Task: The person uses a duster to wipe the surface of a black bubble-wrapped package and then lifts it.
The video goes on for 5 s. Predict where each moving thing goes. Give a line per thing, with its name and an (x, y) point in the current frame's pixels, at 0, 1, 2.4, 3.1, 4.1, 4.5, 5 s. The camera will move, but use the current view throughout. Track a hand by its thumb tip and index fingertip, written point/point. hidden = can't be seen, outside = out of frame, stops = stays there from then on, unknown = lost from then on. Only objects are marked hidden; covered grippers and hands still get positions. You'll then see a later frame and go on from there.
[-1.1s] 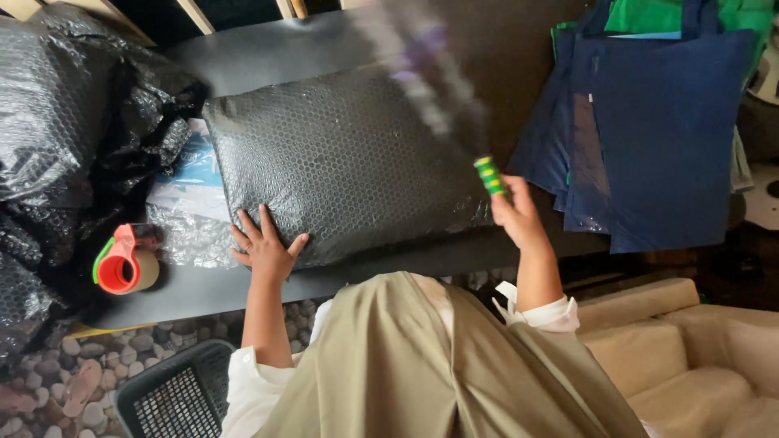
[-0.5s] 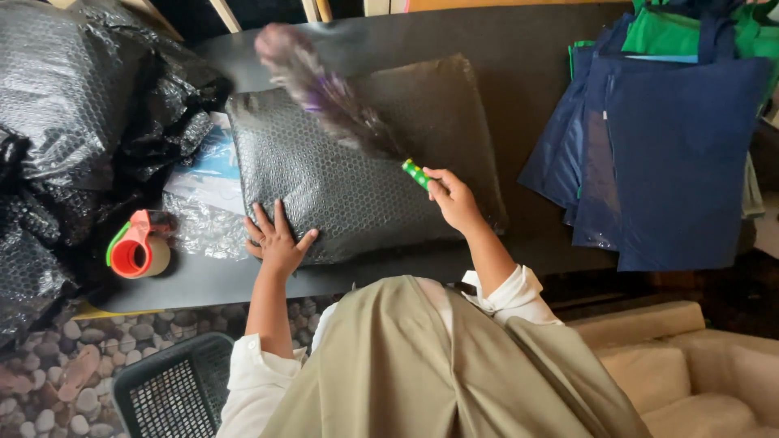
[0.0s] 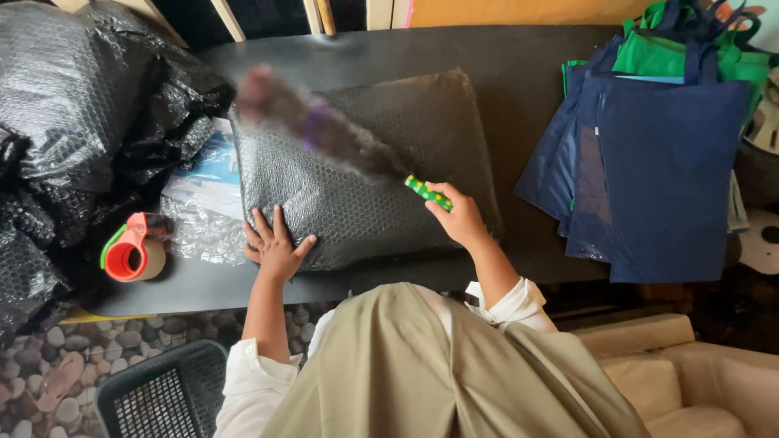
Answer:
feather duster with green handle: (344, 139) (366, 217) (432, 120) (496, 135) (428, 211) (532, 165) (526, 163)
left hand: (316, 238)/(276, 206) (321, 234)/(282, 225) (320, 236)/(277, 205) (318, 236)/(276, 206) (318, 236)/(277, 206) (319, 237)/(277, 205) (276, 217)/(244, 218)
right hand: (426, 205)/(427, 185) (468, 223)/(461, 210) (496, 203)/(495, 189) (546, 223)/(544, 209) (530, 251)/(528, 231) (544, 237)/(553, 232) (510, 193)/(519, 191)

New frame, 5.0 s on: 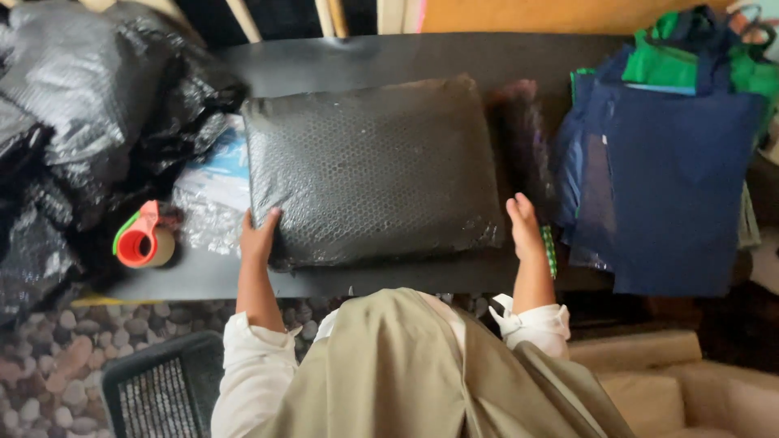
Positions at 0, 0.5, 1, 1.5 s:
black bubble-wrapped package: (372, 173) (333, 206) (150, 408) outside
left hand: (279, 212)/(248, 212) (257, 295)/(228, 292) outside outside
right hand: (510, 196)/(521, 195) (460, 218)/(474, 195) (249, 292)/(233, 265) outside

